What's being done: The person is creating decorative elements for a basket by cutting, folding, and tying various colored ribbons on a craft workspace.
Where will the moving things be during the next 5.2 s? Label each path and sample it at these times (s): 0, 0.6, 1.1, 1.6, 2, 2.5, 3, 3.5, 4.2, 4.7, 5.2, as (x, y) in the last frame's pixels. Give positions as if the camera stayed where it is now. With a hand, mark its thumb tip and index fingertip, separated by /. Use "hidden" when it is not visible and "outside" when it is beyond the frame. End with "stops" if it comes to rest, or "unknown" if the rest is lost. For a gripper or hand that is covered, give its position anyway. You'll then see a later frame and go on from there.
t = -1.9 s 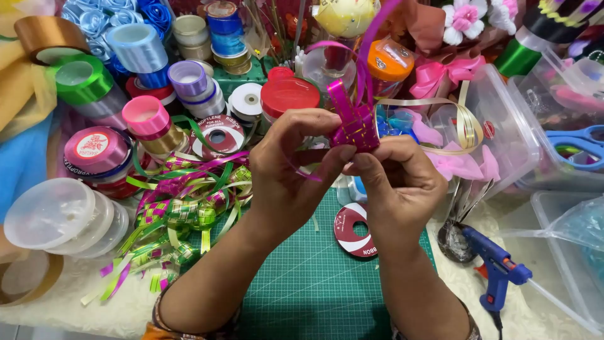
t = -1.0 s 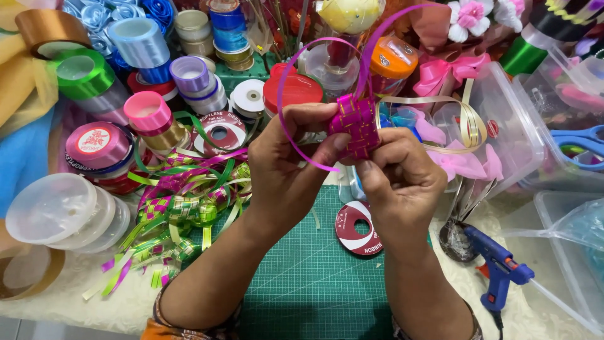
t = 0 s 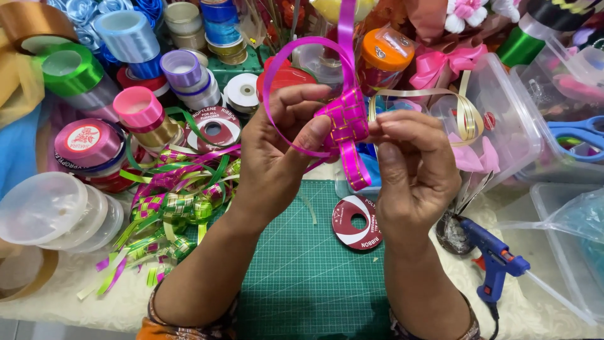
magenta woven ribbon ornament: (343, 121) (337, 206) (320, 277) (302, 287) (298, 218) (344, 133) (360, 159) (354, 148) (346, 121) (360, 124) (366, 136)
left hand: (324, 121)/(326, 95) (346, 144)/(350, 124) (261, 117)/(261, 102) (184, 119)/(190, 116) (167, 128)/(172, 121) (330, 190)/(331, 126) (326, 156)/(320, 145) (317, 131)/(310, 129) (319, 139)/(313, 123) (328, 154)/(333, 143) (329, 160)/(336, 143)
right hand: (389, 141)/(388, 129) (362, 151)/(366, 142) (408, 132)/(409, 133) (310, 313)/(295, 273) (295, 229)/(289, 208) (363, 121)/(359, 109) (353, 127)/(347, 97) (334, 163)/(364, 117) (384, 143)/(403, 127) (353, 150)/(376, 145) (347, 160)/(374, 163)

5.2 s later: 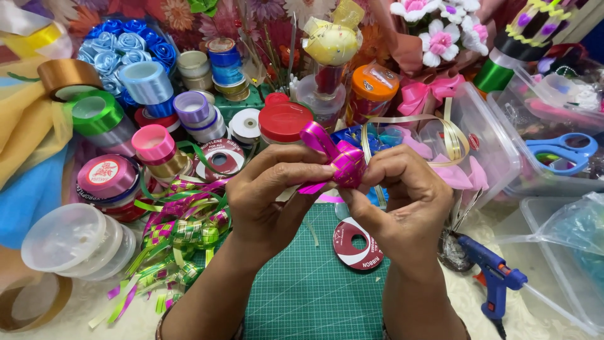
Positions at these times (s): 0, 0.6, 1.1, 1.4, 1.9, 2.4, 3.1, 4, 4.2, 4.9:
magenta woven ribbon ornament: (346, 164) (345, 159) (334, 152) (336, 153) (336, 153) (340, 152) (333, 152) (322, 151) (309, 147) (330, 166)
left hand: (324, 184)/(329, 170) (325, 175)/(327, 165) (327, 171)/(305, 153) (318, 171)/(306, 154) (321, 169)/(308, 152) (329, 173)/(313, 160) (320, 170)/(306, 156) (306, 164)/(293, 150) (287, 147)/(281, 139) (321, 172)/(326, 135)
right hand: (341, 184)/(364, 185) (344, 183)/(360, 176) (336, 177)/(344, 181) (336, 178)/(345, 172) (336, 181)/(342, 176) (342, 177)/(345, 172) (344, 187)/(351, 193) (334, 187)/(343, 200) (340, 201)/(351, 170) (336, 172)/(344, 150)

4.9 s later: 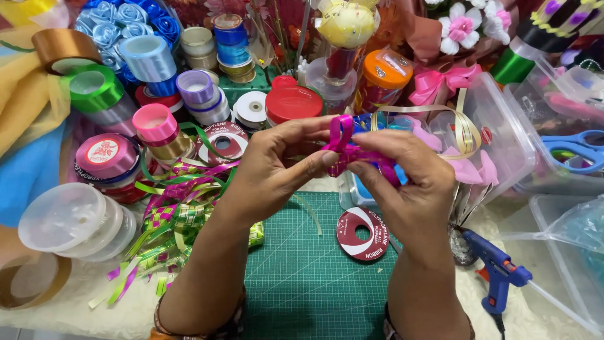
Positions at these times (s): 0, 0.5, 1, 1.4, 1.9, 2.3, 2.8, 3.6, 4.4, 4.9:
magenta woven ribbon ornament: (343, 154) (343, 134) (345, 140) (351, 148) (349, 149) (341, 147) (340, 148) (339, 147) (343, 127) (354, 128)
left hand: (334, 160)/(341, 120) (337, 149)/(339, 119) (346, 160)/(345, 135) (344, 162)/(345, 130) (340, 162)/(343, 131) (333, 162)/(334, 134) (340, 163)/(336, 128) (319, 136)/(339, 122) (326, 138)/(330, 110) (339, 147)/(341, 109)
right hand: (349, 160)/(360, 137) (344, 156)/(364, 145) (345, 162)/(366, 157) (343, 173)/(363, 170) (339, 181)/(363, 176) (346, 180)/(353, 181) (350, 182)/(350, 174) (338, 180)/(363, 150) (342, 165)/(360, 157) (354, 159)/(366, 161)

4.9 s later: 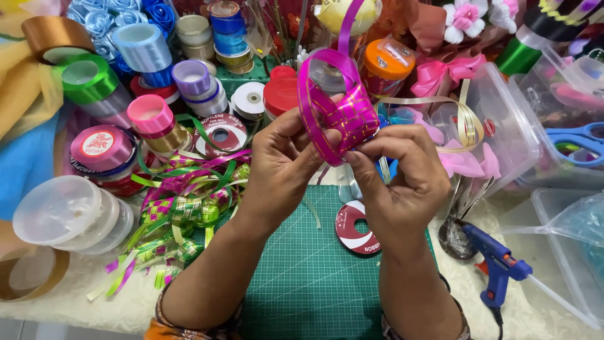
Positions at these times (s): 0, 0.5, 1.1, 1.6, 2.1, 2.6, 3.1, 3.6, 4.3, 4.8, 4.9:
magenta woven ribbon ornament: (351, 118) (362, 115) (357, 117) (369, 114) (366, 114) (372, 116) (373, 115) (371, 114) (344, 130) (351, 159) (356, 155)
left hand: (335, 138)/(338, 99) (332, 132)/(317, 112) (230, 87)/(226, 74) (355, 148)/(348, 141) (346, 146)/(342, 145) (353, 153)/(350, 152) (340, 143)/(340, 137) (336, 142)/(340, 139) (320, 149)/(316, 158) (319, 146)/(318, 162) (316, 174)/(320, 134)
right hand: (351, 150)/(363, 152) (369, 141)/(370, 151) (367, 137)/(368, 144) (376, 134)/(376, 145) (368, 146)/(369, 149) (366, 147)/(382, 164) (358, 161)/(372, 167) (359, 160)/(366, 167) (344, 162)/(344, 149) (340, 183)/(354, 146) (347, 184)/(361, 141)

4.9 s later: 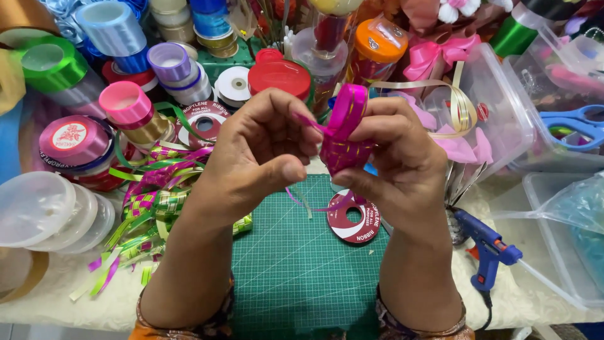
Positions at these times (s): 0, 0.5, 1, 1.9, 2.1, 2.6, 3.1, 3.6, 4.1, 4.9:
magenta woven ribbon ornament: (345, 146) (344, 140) (304, 116) (302, 134) (303, 137) (289, 121) (289, 118) (282, 111) (271, 114) (179, 86)
left hand: (302, 170)/(306, 124) (318, 124)/(315, 110) (277, 99)/(278, 83) (280, 109)/(273, 118) (280, 110)/(273, 121) (264, 96)/(265, 106) (263, 94)/(261, 100) (254, 84)/(263, 69) (237, 90)/(267, 80) (127, 66)/(144, 56)
right hand: (336, 178)/(351, 131) (365, 149)/(352, 112) (331, 133)/(332, 127) (308, 159)/(323, 154) (305, 164)/(320, 170) (311, 177)/(319, 180) (332, 153)/(324, 142) (308, 171)/(309, 157) (289, 156)/(306, 145) (315, 164)/(333, 172)

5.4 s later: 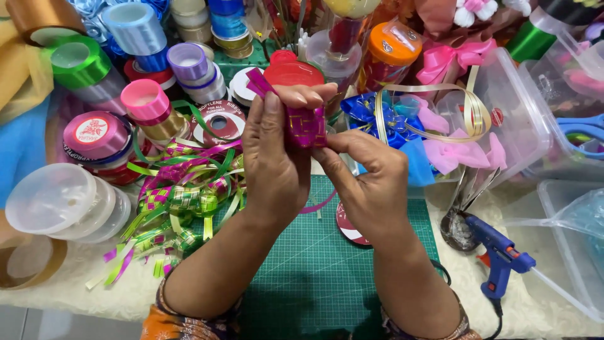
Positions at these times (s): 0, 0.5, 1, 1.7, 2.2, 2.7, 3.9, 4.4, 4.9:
magenta woven ribbon ornament: (305, 126) (306, 117) (341, 123) (331, 167) (324, 201) (319, 155) (325, 150) (315, 203) (308, 227)
black-handled scissors: (439, 270) (439, 270) (439, 270) (439, 270) (439, 270) (439, 270) (415, 263) (455, 296) (353, 275)
left hand: (271, 100)/(303, 107) (275, 88)/(313, 90) (338, 125)/(339, 153) (341, 132)/(368, 156) (351, 187)/(353, 198) (355, 146)/(349, 156) (356, 142)/(346, 156) (341, 202)/(339, 215) (331, 221)/(332, 231)
right hand: (316, 149)/(313, 141) (322, 145)/(317, 141) (362, 129)/(362, 117) (363, 140)/(360, 134) (365, 187)/(357, 179) (359, 136)/(361, 144) (427, 285)/(434, 274) (454, 316)/(460, 312) (347, 305)/(351, 304)

